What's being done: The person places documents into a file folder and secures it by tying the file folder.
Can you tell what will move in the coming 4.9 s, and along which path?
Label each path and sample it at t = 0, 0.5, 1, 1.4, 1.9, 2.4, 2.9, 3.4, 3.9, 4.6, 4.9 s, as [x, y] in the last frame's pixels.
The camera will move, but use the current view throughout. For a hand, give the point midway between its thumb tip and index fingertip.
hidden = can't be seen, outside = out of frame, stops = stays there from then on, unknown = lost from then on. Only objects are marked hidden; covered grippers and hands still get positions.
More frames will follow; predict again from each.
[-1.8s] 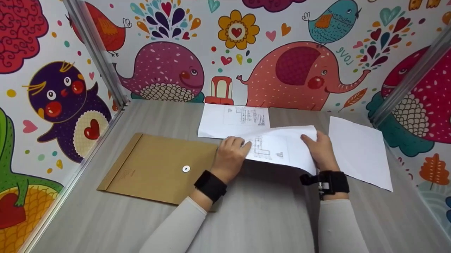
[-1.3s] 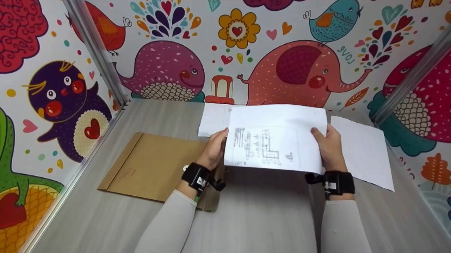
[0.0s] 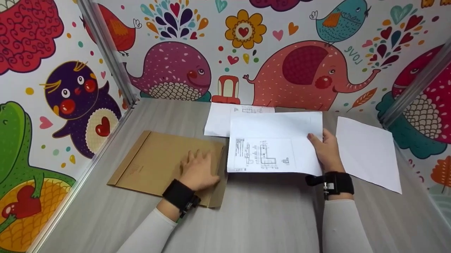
brown string-tie file envelope: [170, 167] [165, 165] [160, 162] [161, 161] [159, 160] [157, 159] [157, 159] [166, 161] [166, 161] [177, 161] [178, 162]
white sheet with technical drawing: [275, 143] [268, 149] [257, 161] [251, 155] [243, 154] [252, 152] [238, 150] [215, 163] [213, 164] [226, 164] [227, 164]
left hand: [215, 165] [212, 162] [207, 154] [207, 150] [202, 148] [199, 146] [200, 146] [212, 152] [213, 153] [217, 164] [217, 162]
right hand: [309, 134] [301, 137] [287, 145] [282, 142] [275, 140] [284, 136] [272, 138] [241, 152] [242, 164] stops

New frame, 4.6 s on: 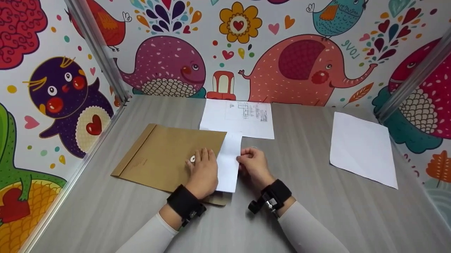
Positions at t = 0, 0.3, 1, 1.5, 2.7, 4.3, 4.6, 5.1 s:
brown string-tie file envelope: [172, 160] [173, 160] [181, 166] stops
white sheet with printed text: [362, 148] [362, 148] [362, 148] [362, 148] [362, 148] [337, 140] [331, 127] [299, 132]
left hand: [212, 162] [212, 160] [222, 168] [226, 168] [245, 168] [321, 163] [306, 155] [259, 130]
right hand: [238, 161] [240, 161] [230, 168] [229, 170] [278, 145] [355, 158] [354, 150] [327, 147]

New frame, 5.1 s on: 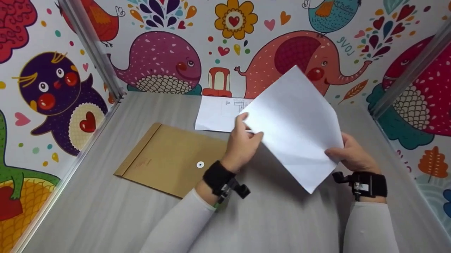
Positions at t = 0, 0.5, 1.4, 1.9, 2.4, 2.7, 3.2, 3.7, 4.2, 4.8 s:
white sheet with printed text: [294, 129] [280, 140] [270, 118] [249, 132] [244, 133] [252, 129] [256, 133] [260, 127] [255, 111] [241, 118]
left hand: [255, 126] [235, 132] [212, 122] [210, 120] [210, 122] [211, 117] [217, 122] [216, 122] [224, 125] [222, 125]
right hand: [322, 143] [308, 151] [306, 134] [294, 140] [291, 136] [301, 127] [293, 130] [302, 124] [289, 130] [268, 145]

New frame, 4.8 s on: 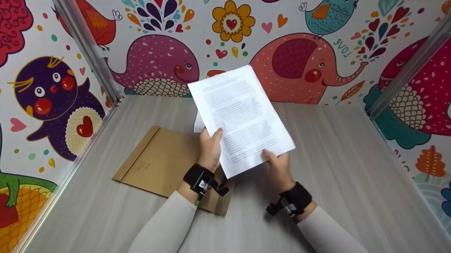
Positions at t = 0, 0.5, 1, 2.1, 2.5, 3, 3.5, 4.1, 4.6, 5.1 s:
brown string-tie file envelope: [176, 167] [176, 167] [176, 167] [176, 167] [176, 167] [177, 168] [173, 164] [166, 157] stops
white sheet with printed text: [240, 120] [261, 143] [280, 178] [292, 136] [287, 131] [286, 131] [283, 132] [272, 157] [259, 151] [240, 153]
left hand: [221, 128] [242, 140] [267, 166] [224, 138] [225, 162] [224, 170] [220, 161] [210, 146] stops
right hand: [268, 147] [314, 123] [303, 135] [332, 128] [330, 127] [328, 128] [324, 128] [306, 135] [296, 136] [275, 143]

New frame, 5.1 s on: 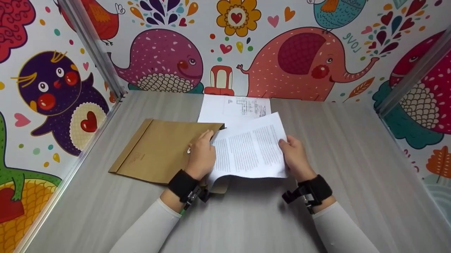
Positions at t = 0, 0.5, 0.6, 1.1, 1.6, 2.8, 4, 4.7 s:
brown string-tie file envelope: [166, 153] [164, 152] [165, 152] [167, 153] [171, 156] [178, 158] [186, 163] [192, 159]
white sheet with printed text: [244, 150] [242, 149] [237, 151] [221, 160] [224, 158] [230, 163] hidden hidden
left hand: [212, 140] [209, 138] [209, 138] [214, 142] [218, 149] [226, 155] [218, 144] [209, 123]
right hand: [280, 141] [278, 141] [273, 143] [243, 154] [237, 151] [237, 161] [277, 136] [262, 135]

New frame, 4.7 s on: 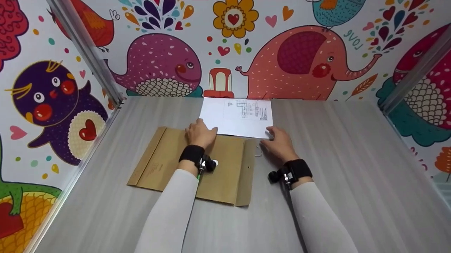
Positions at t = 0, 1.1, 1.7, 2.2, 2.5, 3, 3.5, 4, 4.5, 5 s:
white sheet with technical drawing: [236, 117] [224, 136] [241, 173] [254, 193] [249, 181] [266, 142] [273, 145] [283, 137] [288, 130] [287, 132]
left hand: [209, 127] [193, 119] [228, 133] [246, 142] [234, 128] [203, 114] [218, 123] [240, 165] [241, 174] [234, 157]
right hand: [264, 138] [271, 136] [276, 117] [260, 146] [268, 144] [305, 119] [311, 131] [323, 127] [330, 125] [329, 122]

